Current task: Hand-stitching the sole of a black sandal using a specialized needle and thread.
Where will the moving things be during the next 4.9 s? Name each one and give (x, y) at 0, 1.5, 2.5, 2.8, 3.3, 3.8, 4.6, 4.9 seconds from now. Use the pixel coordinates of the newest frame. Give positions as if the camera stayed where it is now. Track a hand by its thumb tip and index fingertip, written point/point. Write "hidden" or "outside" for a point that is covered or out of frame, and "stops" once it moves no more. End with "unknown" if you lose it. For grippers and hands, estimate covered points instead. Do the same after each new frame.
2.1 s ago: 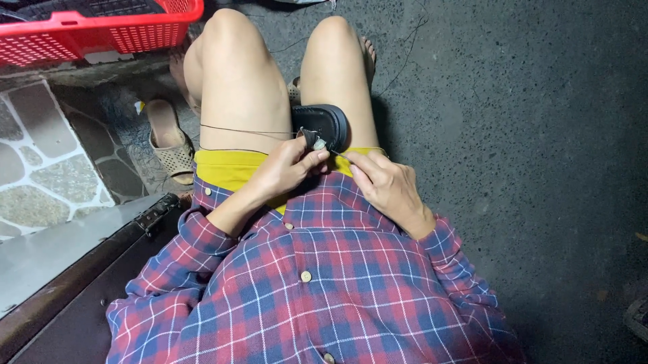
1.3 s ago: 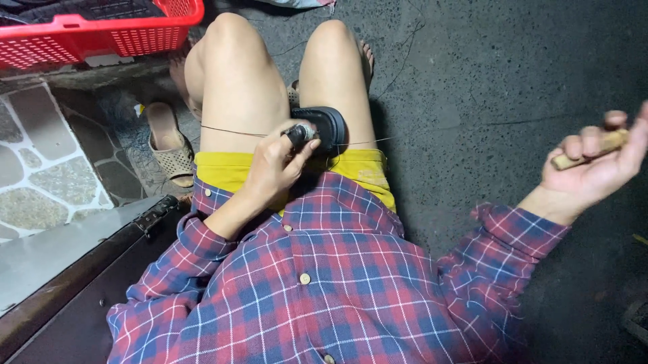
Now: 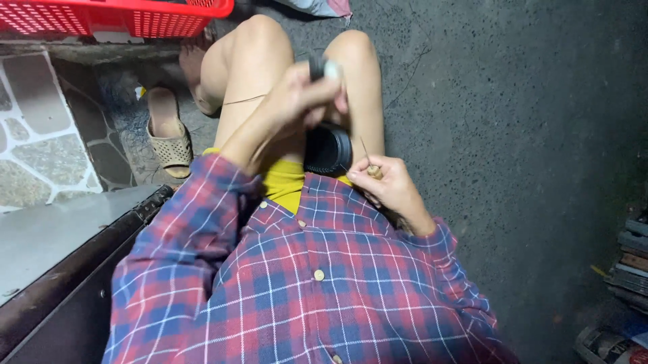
wooden-handled stitching awl: (373, 170) (378, 173) (363, 173) (364, 174) (362, 173) (360, 171) (399, 184) (387, 181)
black thread: (246, 99) (245, 120) (241, 125) (245, 137) (249, 144) (249, 141) (256, 134) (260, 129)
left hand: (347, 78)/(341, 99) (343, 147)/(331, 133) (308, 175)/(308, 168) (337, 178)/(343, 176) (303, 198)/(311, 197) (331, 164)/(329, 152) (311, 180)/(315, 169) (335, 176)/(326, 175)
right hand: (349, 173)/(350, 176) (374, 179)/(352, 162) (363, 179)/(353, 167) (363, 180)/(352, 165) (364, 180)/(351, 163) (363, 179)/(350, 163) (382, 191)/(383, 173) (367, 177)/(369, 171)

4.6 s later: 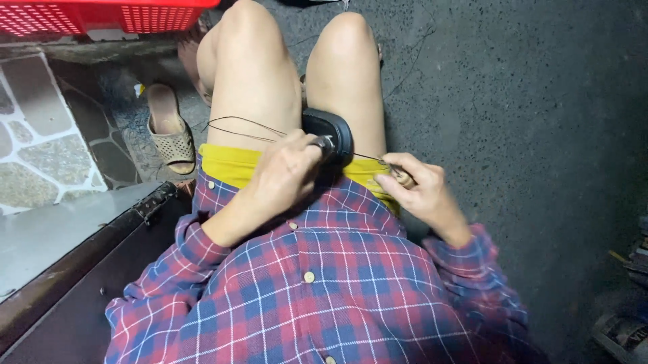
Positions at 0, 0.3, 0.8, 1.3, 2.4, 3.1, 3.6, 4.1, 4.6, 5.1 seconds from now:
wooden-handled stitching awl: (398, 174) (384, 172) (359, 173) (563, 145) (367, 139) (376, 147) (363, 153) (377, 154) (369, 155) (361, 159)
black thread: (248, 127) (251, 123) (248, 121) (245, 120) (265, 88) (254, 114) (225, 110) (235, 116) stops
left hand: (308, 173)/(311, 162) (332, 167)/(322, 167) (330, 158)/(327, 159) (321, 137)/(321, 140) (336, 15)/(337, 29) (156, 48)/(165, 65) (319, 125)/(305, 119) (335, 138)/(321, 128) (337, 137)/(324, 126) (303, 168)/(298, 165)
right hand: (381, 181)/(381, 163) (364, 167)/(366, 162) (358, 175)/(353, 169) (592, 113)/(585, 103) (340, 150)/(344, 154) (385, 161)/(369, 140) (375, 162)/(352, 146) (383, 164)/(350, 146) (365, 162)/(347, 151) (364, 166)/(353, 158)

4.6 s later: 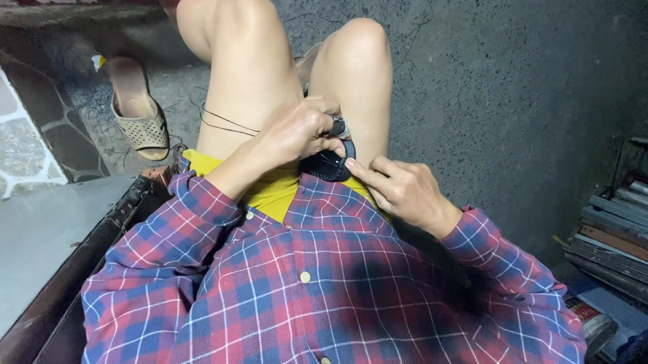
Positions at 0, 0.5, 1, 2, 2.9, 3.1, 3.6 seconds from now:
wooden-handled stitching awl: (373, 175) (364, 179) (370, 191) (406, 185) (358, 187) (495, 177) (381, 174)
black thread: (230, 123) (231, 131) (250, 157) (255, 149) (249, 150) stops
left hand: (339, 152)/(325, 138) (303, 183)/(298, 180) (351, 194)/(352, 191) (319, 181)/(315, 178) (338, 174)/(334, 176) (332, 169)/(328, 170) (334, 176)/(329, 178)
right hand: (368, 182)/(350, 169) (366, 186)/(355, 176) (369, 195)/(360, 182) (386, 192)/(386, 171) (366, 192)/(356, 183) (494, 160)/(486, 141) (366, 173)/(369, 162)

